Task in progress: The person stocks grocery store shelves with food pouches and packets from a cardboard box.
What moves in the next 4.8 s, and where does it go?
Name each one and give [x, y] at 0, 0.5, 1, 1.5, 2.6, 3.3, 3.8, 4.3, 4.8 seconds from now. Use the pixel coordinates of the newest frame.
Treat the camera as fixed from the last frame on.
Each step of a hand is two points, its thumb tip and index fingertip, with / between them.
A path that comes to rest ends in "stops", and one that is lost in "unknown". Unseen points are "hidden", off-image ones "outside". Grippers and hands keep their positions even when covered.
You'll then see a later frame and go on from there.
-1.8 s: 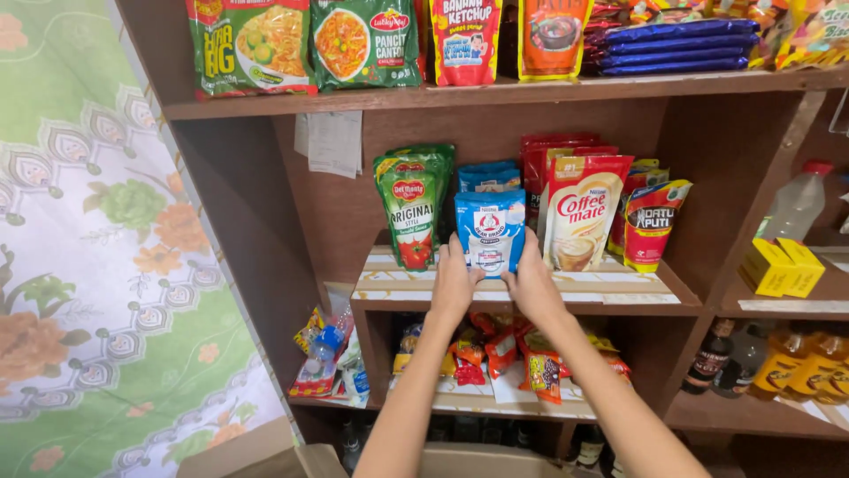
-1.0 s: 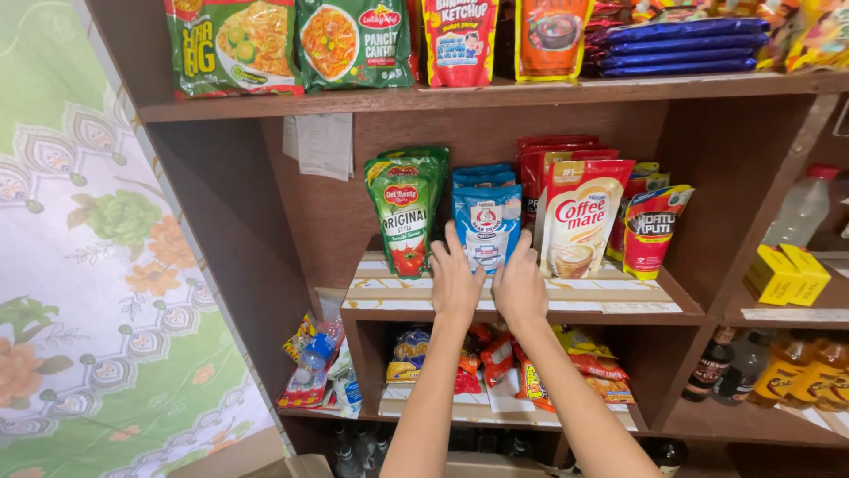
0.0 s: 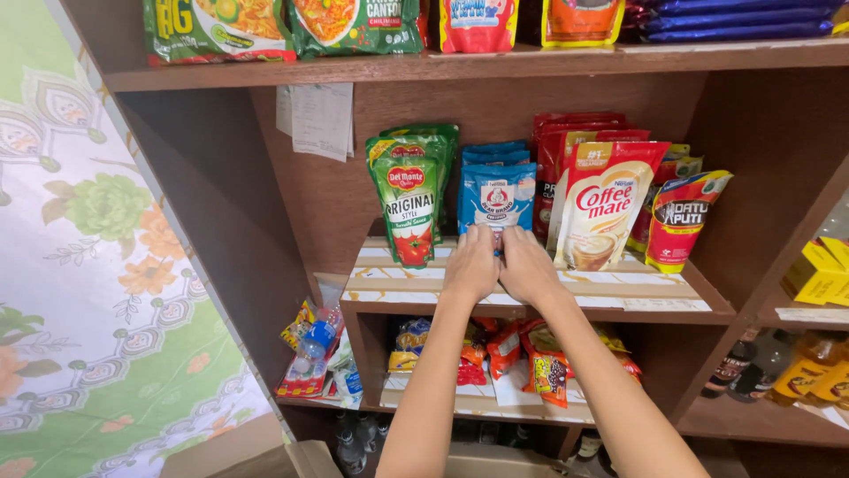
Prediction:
left hand: [495, 256]/[488, 239] [493, 253]/[490, 242] [502, 309]/[496, 289] outside/[516, 452] outside outside outside outside outside
right hand: [495, 257]/[505, 243] [502, 256]/[502, 248] [512, 321]/[518, 293] outside/[511, 465] outside outside outside outside outside

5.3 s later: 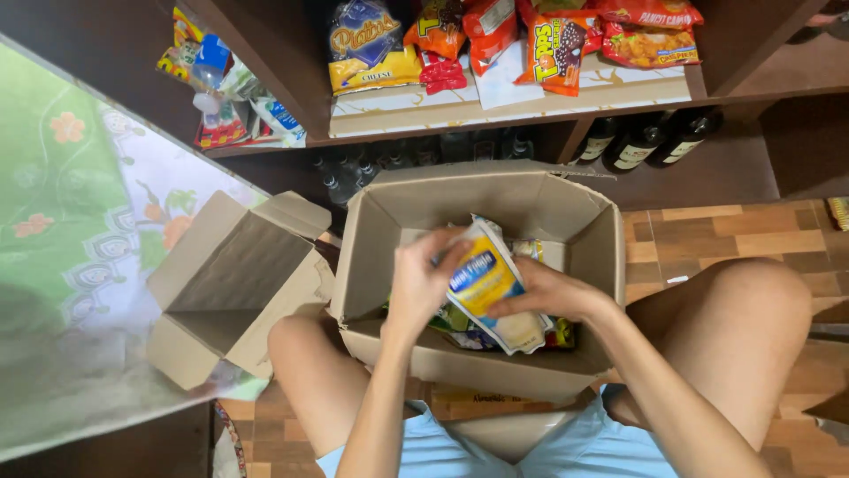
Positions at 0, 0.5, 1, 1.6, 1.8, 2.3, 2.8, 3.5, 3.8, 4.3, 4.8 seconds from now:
Best Foods mayonnaise pouch: [491, 288] [495, 267] [482, 274] [486, 273] [507, 277] [503, 266] [495, 241] [490, 287] [464, 271] [508, 276] [505, 287]
left hand: [465, 249]/[468, 237] [495, 280]/[492, 242] [478, 274]/[470, 260] [462, 272]/[454, 252] [469, 276]/[472, 263] [481, 270]/[476, 262] [483, 250]/[483, 246] [456, 257]/[493, 246] [433, 244]/[464, 230] [503, 264]/[463, 211] [470, 255]/[453, 216]
right hand: [488, 316]/[480, 286] [511, 250]/[497, 250] [480, 268]/[479, 247] [497, 267]/[487, 256] [516, 261]/[503, 252] [502, 275]/[494, 254] [520, 227]/[506, 220] [513, 243]/[504, 202] [493, 229]/[492, 199] [516, 224]/[460, 228] [519, 230]/[468, 240]

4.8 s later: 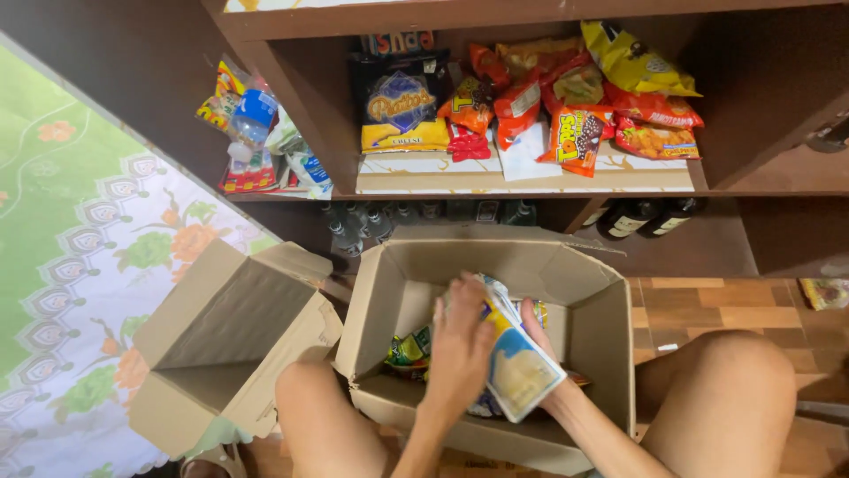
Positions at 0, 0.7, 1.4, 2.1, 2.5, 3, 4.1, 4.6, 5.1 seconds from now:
Best Foods mayonnaise pouch: [512, 356] [516, 360] [515, 331] [516, 343] [498, 332] [495, 339] [502, 350] [543, 377] [595, 405]
left hand: [490, 328]/[473, 286] [492, 324]/[483, 328] [526, 376]/[527, 348] [486, 328]/[523, 330] [478, 328]/[505, 332] [476, 328]/[501, 330] [482, 327]/[495, 317] [526, 352]/[545, 333] [578, 387]/[603, 362]
right hand: [532, 302]/[481, 308] [495, 358]/[491, 350] [526, 297]/[516, 300] [516, 352]/[500, 321] [507, 365]/[495, 349] [519, 364]/[489, 346] [525, 390]/[510, 385] [557, 410]/[541, 410] [595, 422]/[573, 401]

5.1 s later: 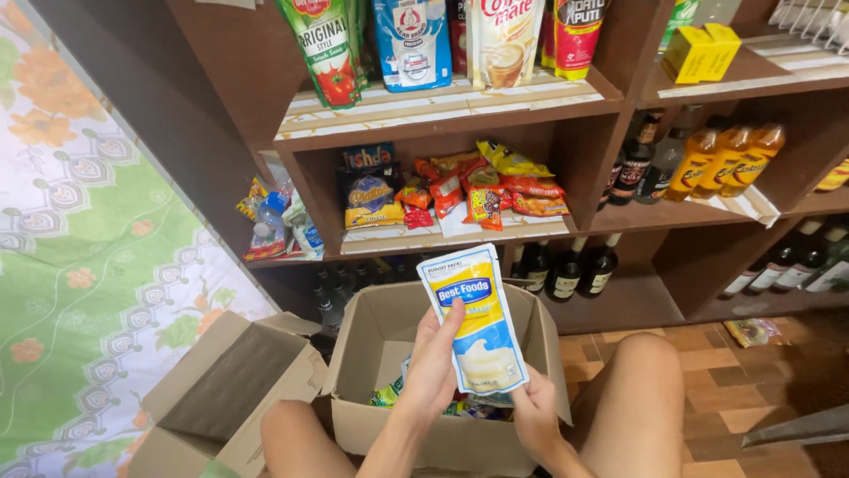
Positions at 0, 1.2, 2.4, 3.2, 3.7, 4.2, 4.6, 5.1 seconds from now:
Best Foods mayonnaise pouch: [474, 320] outside outside outside [578, 4] hidden hidden hidden
Best Foods mayonnaise pouch: hidden [436, 347] [436, 347] [436, 347] [436, 347] [436, 347] [433, 365] [430, 325]
left hand: [456, 302]/[474, 294] [541, 25]/outside [565, 46]/[549, 25] [551, 64]/[542, 50] [473, 218]/[472, 214] [431, 315]/[433, 315] [429, 357]/[432, 345] [427, 347]/[430, 325]
right hand: [506, 375]/[492, 365] [559, 4]/outside [573, 54]/[588, 43] [582, 74]/[591, 58] [495, 235]/[491, 222] [440, 331]/[437, 324] [445, 351]/[458, 341] [442, 329]/[443, 331]

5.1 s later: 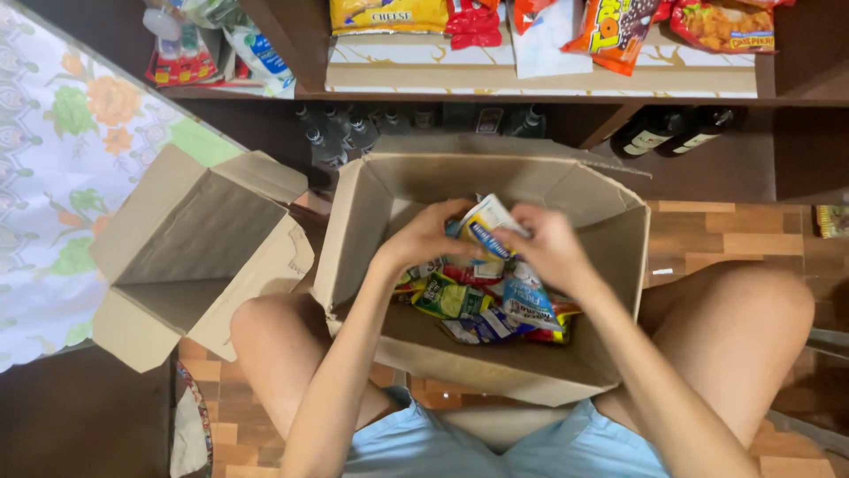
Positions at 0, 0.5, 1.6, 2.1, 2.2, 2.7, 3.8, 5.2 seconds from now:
Best Foods mayonnaise pouch: [484, 232] [517, 297] [492, 296] [479, 292] [476, 290] [487, 286] [492, 287] [522, 282]
left hand: [475, 263]/[481, 224] [496, 328]/[502, 280] [484, 295]/[491, 277] [461, 289]/[467, 274] [460, 287]/[464, 272] [474, 290]/[478, 278] [483, 273]/[484, 271] [493, 254]/[486, 227]
right hand: [499, 238]/[500, 238] [549, 251]/[555, 258] [501, 292]/[496, 268] [504, 296]/[495, 289] [496, 306]/[484, 290] [504, 288]/[502, 279] [500, 270]/[492, 258] [515, 320]/[505, 259]

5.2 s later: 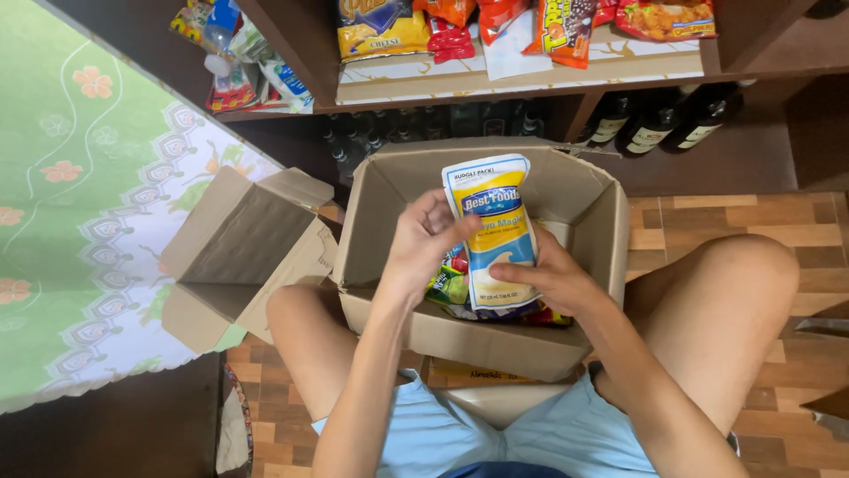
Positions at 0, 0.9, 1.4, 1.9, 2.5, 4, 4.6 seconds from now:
Best Foods mayonnaise pouch: [494, 235] [481, 249] [488, 237] [483, 239] [480, 245] [500, 249] [505, 236]
left hand: [469, 213]/[464, 194] [483, 201]/[475, 195] [460, 203]/[456, 202] [483, 212]/[490, 206] [486, 205]/[486, 194] [501, 268]/[471, 212] [511, 274]/[476, 221]
right hand: [492, 272]/[486, 225] [486, 287]/[473, 248] [490, 276]/[477, 232] [486, 274]/[480, 238] [480, 283]/[474, 246] [512, 239]/[496, 240] [505, 242]/[499, 235]

